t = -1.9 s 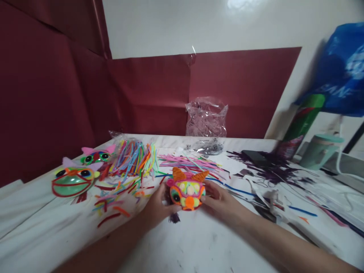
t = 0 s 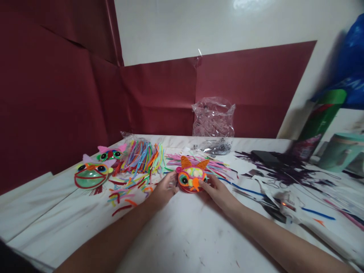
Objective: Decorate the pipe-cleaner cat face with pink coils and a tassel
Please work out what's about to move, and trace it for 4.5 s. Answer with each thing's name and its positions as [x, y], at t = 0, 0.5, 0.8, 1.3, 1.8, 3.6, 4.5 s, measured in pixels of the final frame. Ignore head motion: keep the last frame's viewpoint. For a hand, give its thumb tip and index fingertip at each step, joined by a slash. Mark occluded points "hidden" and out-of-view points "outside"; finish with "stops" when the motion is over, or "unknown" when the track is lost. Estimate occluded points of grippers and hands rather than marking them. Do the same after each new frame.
left hand: [178, 188]/[178, 173] [181, 187]/[178, 178] [181, 190]/[181, 175] [179, 186]/[178, 175] [162, 173]/[162, 178] [138, 171]/[136, 168] unknown
right hand: [199, 180]/[200, 177] [198, 181]/[200, 178] [199, 181]/[200, 179] [201, 179]/[201, 176] [223, 177]/[223, 181] [197, 206]/[198, 211] [199, 205]/[199, 212]

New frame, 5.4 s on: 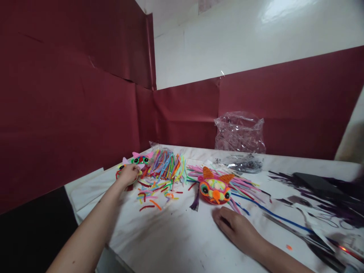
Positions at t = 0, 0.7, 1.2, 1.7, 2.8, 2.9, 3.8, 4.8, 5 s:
left hand: [139, 169]/[140, 172] [152, 174]/[151, 172] [154, 173]/[153, 171] [157, 174]/[155, 172] unknown
right hand: [218, 219]/[220, 227] [215, 219]/[221, 228] [216, 220]/[221, 228] [217, 220]/[221, 228] [218, 219]/[220, 227] [218, 219]/[220, 227] [222, 211]/[226, 220] [245, 237]/[232, 231] [237, 235]/[228, 222]

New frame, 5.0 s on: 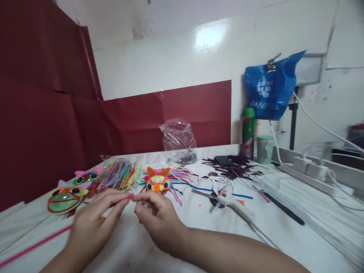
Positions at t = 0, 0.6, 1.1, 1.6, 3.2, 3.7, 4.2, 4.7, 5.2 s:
long hot-pink pipe cleaner: [69, 227] [132, 227] [124, 231] [126, 231] hidden hidden [164, 217] [149, 220] [130, 225]
right hand: [136, 210]/[134, 204] [163, 195]/[165, 200] [170, 202]/[169, 211] [167, 201]/[168, 203] unknown

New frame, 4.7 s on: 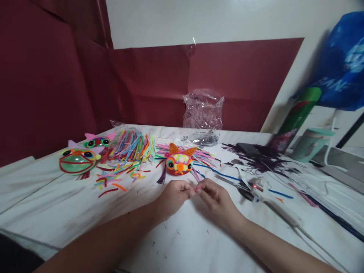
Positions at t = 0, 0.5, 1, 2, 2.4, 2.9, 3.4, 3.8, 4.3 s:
long hot-pink pipe cleaner: [173, 199] [153, 201] [157, 199] [157, 196] [161, 197] stops
right hand: [198, 189]/[198, 195] [197, 193]/[196, 195] [202, 195]/[198, 199] [199, 196]/[196, 203] [196, 189]/[197, 194] [200, 196]/[198, 204] [198, 189]/[198, 196] [199, 198]/[198, 204] [196, 190]/[196, 193]

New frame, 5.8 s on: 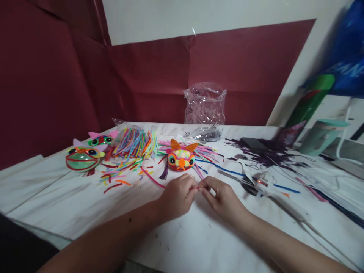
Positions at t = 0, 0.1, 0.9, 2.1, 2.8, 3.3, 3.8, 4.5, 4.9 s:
left hand: [193, 189]/[195, 194] [193, 191]/[196, 196] [191, 193]/[194, 196] [192, 195]/[192, 201] [195, 189]/[195, 194] [192, 192]/[195, 196] [193, 189]/[192, 194] [194, 185]/[193, 190] [192, 190]/[193, 194]

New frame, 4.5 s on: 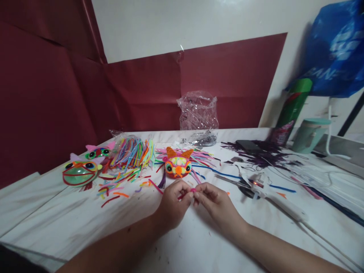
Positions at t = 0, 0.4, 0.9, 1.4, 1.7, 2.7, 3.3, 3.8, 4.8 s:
right hand: [194, 191]/[194, 195] [197, 196]/[197, 202] [193, 194]/[193, 198] [195, 192]/[196, 199] [198, 197]/[198, 204] [197, 192]/[197, 200] [194, 194]/[194, 198] [196, 194]/[197, 201] [195, 194]/[197, 202]

